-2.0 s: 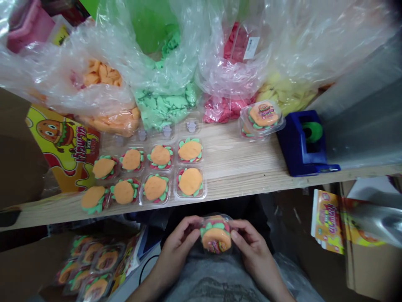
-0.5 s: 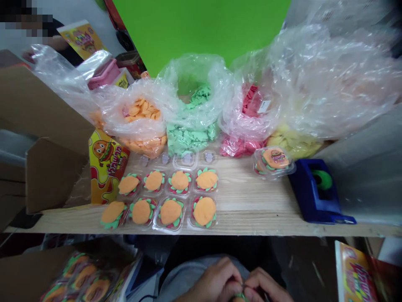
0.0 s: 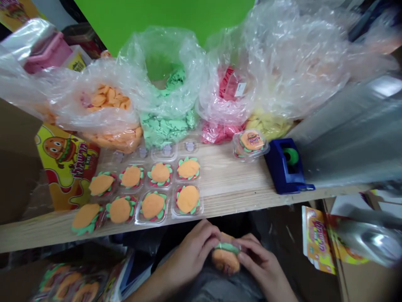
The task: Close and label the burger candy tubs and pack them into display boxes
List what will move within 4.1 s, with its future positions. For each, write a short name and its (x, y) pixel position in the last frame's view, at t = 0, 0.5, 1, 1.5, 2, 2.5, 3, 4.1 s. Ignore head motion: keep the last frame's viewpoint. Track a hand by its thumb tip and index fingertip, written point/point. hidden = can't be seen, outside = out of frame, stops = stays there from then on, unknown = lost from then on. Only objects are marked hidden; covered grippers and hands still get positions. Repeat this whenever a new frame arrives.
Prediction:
clear tub with burger candy: (226, 255) (226, 263) (237, 255) (247, 204) (253, 177) stops
clear tub with burger candy: (188, 200) (188, 200) (188, 200) (188, 200) (188, 200) (186, 200) (211, 219) (205, 206)
left hand: (217, 239)/(222, 246) (224, 253)/(223, 259) (228, 238)/(231, 240) (220, 186)/(224, 181) (186, 140)/(189, 134) (189, 129)/(189, 130) (185, 130)/(185, 119) (207, 222)/(194, 191)
right hand: (238, 253)/(232, 246) (230, 255)/(224, 252) (245, 233)/(244, 238) (268, 192)/(266, 192) (251, 203)/(252, 198) (197, 185)/(198, 189) (226, 206)/(228, 208) (205, 226)/(207, 201)

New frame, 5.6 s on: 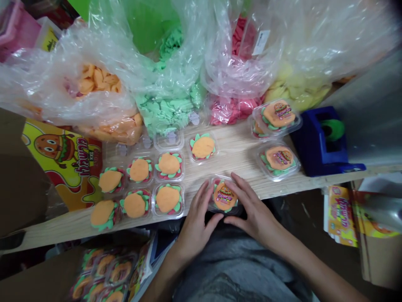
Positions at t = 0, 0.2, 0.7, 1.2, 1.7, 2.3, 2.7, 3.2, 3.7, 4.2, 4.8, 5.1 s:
clear tub with burger candy: (224, 195) (226, 192) (241, 205) (246, 215) (237, 239) (237, 251) (238, 237) (242, 246) (228, 246) (229, 214) (233, 240) (229, 239)
left hand: (217, 214)/(214, 186) (219, 211)/(214, 184) (223, 234)/(206, 191) (217, 229)/(203, 197) (221, 237)/(223, 232) (225, 257)/(229, 258) (222, 224)/(226, 225) (237, 232)/(238, 237) (217, 233)/(219, 232) (208, 214)/(206, 203) (222, 230)/(229, 232) (219, 235)/(225, 238)
right hand: (226, 216)/(225, 183) (228, 214)/(234, 176) (246, 258)/(263, 181) (280, 232)/(285, 188) (258, 235)/(248, 227) (252, 244)/(243, 252) (254, 227)/(248, 233) (245, 232)/(244, 236) (243, 227)/(239, 232) (259, 215)/(249, 206) (246, 244)/(237, 237) (242, 241)/(235, 238)

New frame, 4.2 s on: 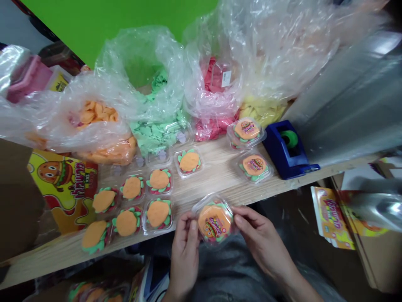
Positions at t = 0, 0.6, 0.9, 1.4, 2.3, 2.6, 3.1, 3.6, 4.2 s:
clear tub with burger candy: (214, 221) (221, 249) (219, 249) (216, 249) (219, 252) (218, 242) (217, 243) (214, 249) (217, 251)
left hand: (193, 223)/(194, 214) (209, 240)/(216, 240) (207, 245)/(214, 248) (213, 243)/(218, 244) (210, 258)/(218, 254) (203, 242)/(207, 245) (213, 248)/(218, 244) (210, 246)/(215, 249) (206, 241)/(209, 243)
right hand: (236, 218)/(229, 211) (230, 250)/(222, 244) (229, 249)/(222, 246) (222, 250)/(216, 246) (223, 257)/(214, 252) (227, 247)/(223, 237) (224, 248)/(218, 243) (218, 247)/(214, 250) (230, 243)/(221, 239)

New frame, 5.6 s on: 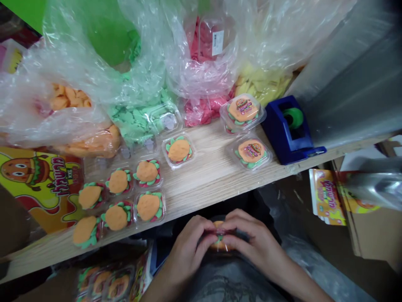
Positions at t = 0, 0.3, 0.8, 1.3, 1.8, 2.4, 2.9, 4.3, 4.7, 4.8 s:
clear tub with burger candy: (251, 153) (251, 153) (251, 153) (251, 153) (251, 153) (251, 153) (251, 153) (251, 153) (253, 157) (252, 162)
clear tub with burger candy: (220, 237) (216, 237) (217, 244) (223, 239) (215, 170) (217, 166) (220, 169) (206, 174) (202, 169) (202, 169)
left hand: (213, 235)/(216, 236) (213, 246)/(220, 245) (213, 246)/(220, 249) (214, 233)/(215, 241) (202, 167)/(201, 172) (220, 169)/(201, 163) (213, 166)/(208, 156) (213, 179)/(205, 161) (265, 153)/(253, 141) (265, 161)/(251, 143)
right hand: (222, 238)/(217, 235) (220, 244)/(214, 248) (218, 246)/(223, 260) (221, 230)/(219, 233) (341, 162)/(339, 147) (333, 153)/(310, 159) (297, 193)/(291, 203) (315, 148)/(309, 147) unknown

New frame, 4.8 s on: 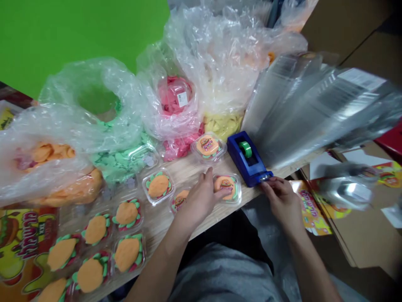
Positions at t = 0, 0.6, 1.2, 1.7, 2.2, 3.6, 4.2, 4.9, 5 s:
clear tub with burger candy: (225, 189) (215, 203) (169, 247) outside outside hidden hidden hidden hidden
clear tub with burger candy: (180, 200) (180, 200) (180, 200) (181, 213) (172, 221) outside stops
clear tub with burger candy: (158, 186) (158, 186) (158, 186) (158, 186) (158, 186) (179, 216) (190, 223) (186, 227) (185, 235)
left hand: (231, 189)/(220, 173) (211, 200)/(200, 186) (138, 268)/(147, 248) outside outside unknown
right hand: (265, 185)/(264, 188) (231, 224)/(235, 242) (173, 275)/(183, 277) (191, 202)/(200, 184) (177, 219)/(187, 199) (184, 215)/(188, 212) (200, 220)/(197, 217) (200, 224)/(195, 216) (201, 228)/(194, 220)

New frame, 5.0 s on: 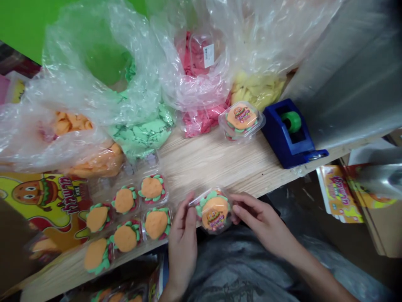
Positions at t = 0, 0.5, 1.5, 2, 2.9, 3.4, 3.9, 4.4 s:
clear tub with burger candy: (214, 211) (217, 239) (225, 253) (225, 250) (224, 243) (225, 256) (227, 232) (238, 253)
left hand: (191, 212)/(192, 196) (188, 242)/(193, 231) (209, 241)/(217, 247) unknown
right hand: (234, 207)/(224, 198) (243, 236)/(229, 225) (236, 247)/(232, 253) unknown

